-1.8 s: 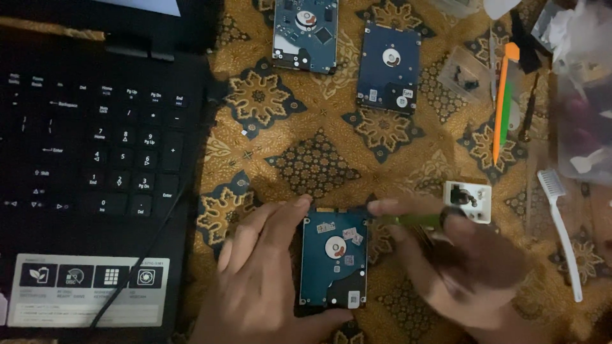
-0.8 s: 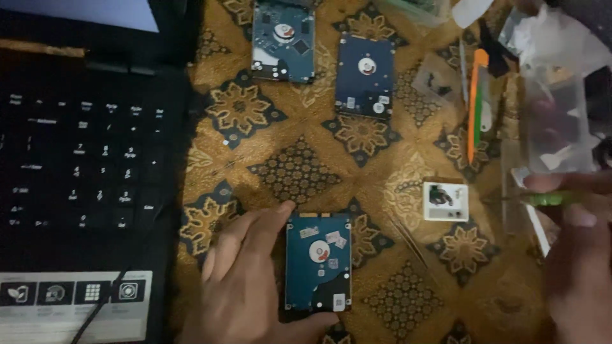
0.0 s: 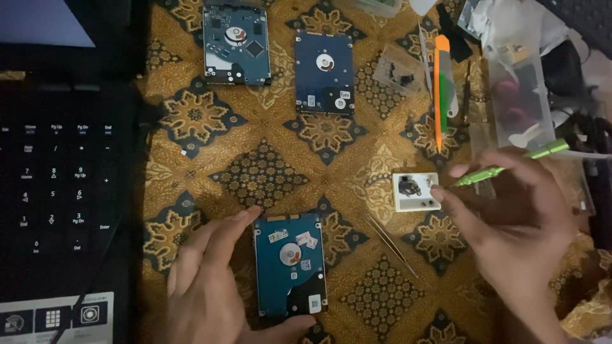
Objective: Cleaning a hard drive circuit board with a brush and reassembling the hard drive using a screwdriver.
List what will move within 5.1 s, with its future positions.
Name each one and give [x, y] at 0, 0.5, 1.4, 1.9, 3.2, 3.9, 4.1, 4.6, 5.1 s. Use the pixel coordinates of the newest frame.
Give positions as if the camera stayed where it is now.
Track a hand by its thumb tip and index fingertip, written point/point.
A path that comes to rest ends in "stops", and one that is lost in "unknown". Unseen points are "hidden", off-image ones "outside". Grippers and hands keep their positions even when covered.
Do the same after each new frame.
green precision screwdriver: [507, 166] [521, 167] [362, 261] [370, 267] [347, 270] [351, 268] [351, 270] [362, 261] [348, 289]
left hand: [322, 308]/[254, 204] [322, 312]/[255, 203] [310, 295]/[246, 200] [308, 293]/[248, 200] [307, 296]/[246, 201] [310, 298]/[245, 201] [309, 298]/[248, 200] [313, 297]/[247, 202] [309, 304]/[242, 203]
right hand: [442, 199]/[479, 159] [456, 187]/[501, 161] [353, 278]/[381, 239] [377, 260]/[345, 243] [343, 280]/[347, 264] [336, 274]/[370, 264] [344, 277]/[337, 258] [355, 279]/[363, 259] [335, 292]/[381, 299]

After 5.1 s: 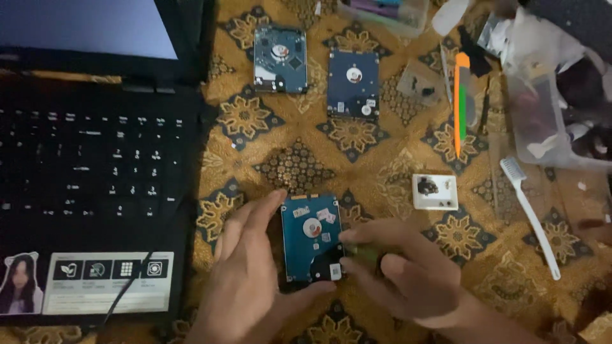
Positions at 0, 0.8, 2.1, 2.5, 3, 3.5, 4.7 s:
green precision screwdriver: [367, 253] [372, 259] [365, 251] [369, 248] [367, 240] [381, 230] [518, 163]
right hand: [355, 265]/[394, 247] [358, 261]/[405, 253] [357, 257]/[366, 239] [354, 256]/[368, 236] [361, 262]/[402, 227] [372, 248]/[417, 203] [456, 198]/[497, 150]

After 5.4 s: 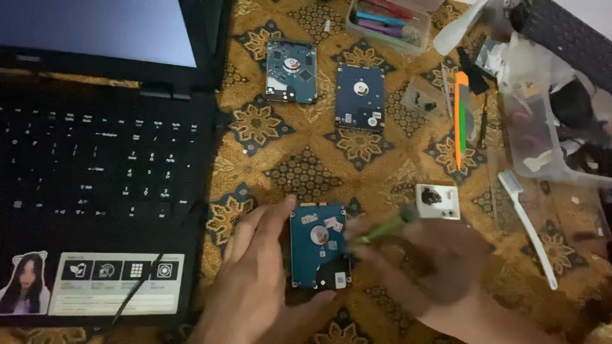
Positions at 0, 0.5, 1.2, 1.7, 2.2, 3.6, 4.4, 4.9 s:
green precision screwdriver: [381, 230] [360, 225] [345, 244] [341, 249] [347, 238] [349, 248] [354, 243] [357, 242]
left hand: [327, 273]/[291, 194] [335, 281]/[291, 195] [336, 281]/[290, 195] [339, 274]/[296, 194] [334, 273]/[295, 195] [335, 283]/[294, 196] [337, 278]/[296, 196] [342, 272]/[296, 193]
right hand: [365, 255]/[395, 228] [351, 249]/[385, 196] [340, 255]/[355, 235] [346, 256]/[332, 241] [332, 260]/[363, 222] [353, 253]/[350, 239] [345, 253]/[370, 233] [357, 253]/[375, 226]

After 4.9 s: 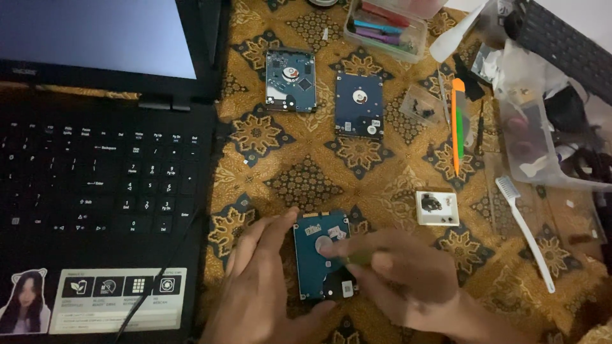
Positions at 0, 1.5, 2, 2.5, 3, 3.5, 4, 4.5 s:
green precision screwdriver: [359, 258] [570, 246] outside outside outside [448, 264] [362, 279] [351, 277]
left hand: [343, 285]/[295, 205] [419, 266]/[417, 249] [442, 237]/[448, 228] [457, 211]/[448, 214] [452, 218]/[450, 223] [355, 305]/[313, 208] [338, 291]/[302, 209] [341, 289]/[300, 209]
right hand: [358, 268]/[377, 245] [513, 242]/[596, 217] [574, 227]/outside [569, 240]/outside [571, 221]/outside [428, 264]/[442, 251] [349, 301]/[384, 253] [342, 298]/[371, 258]

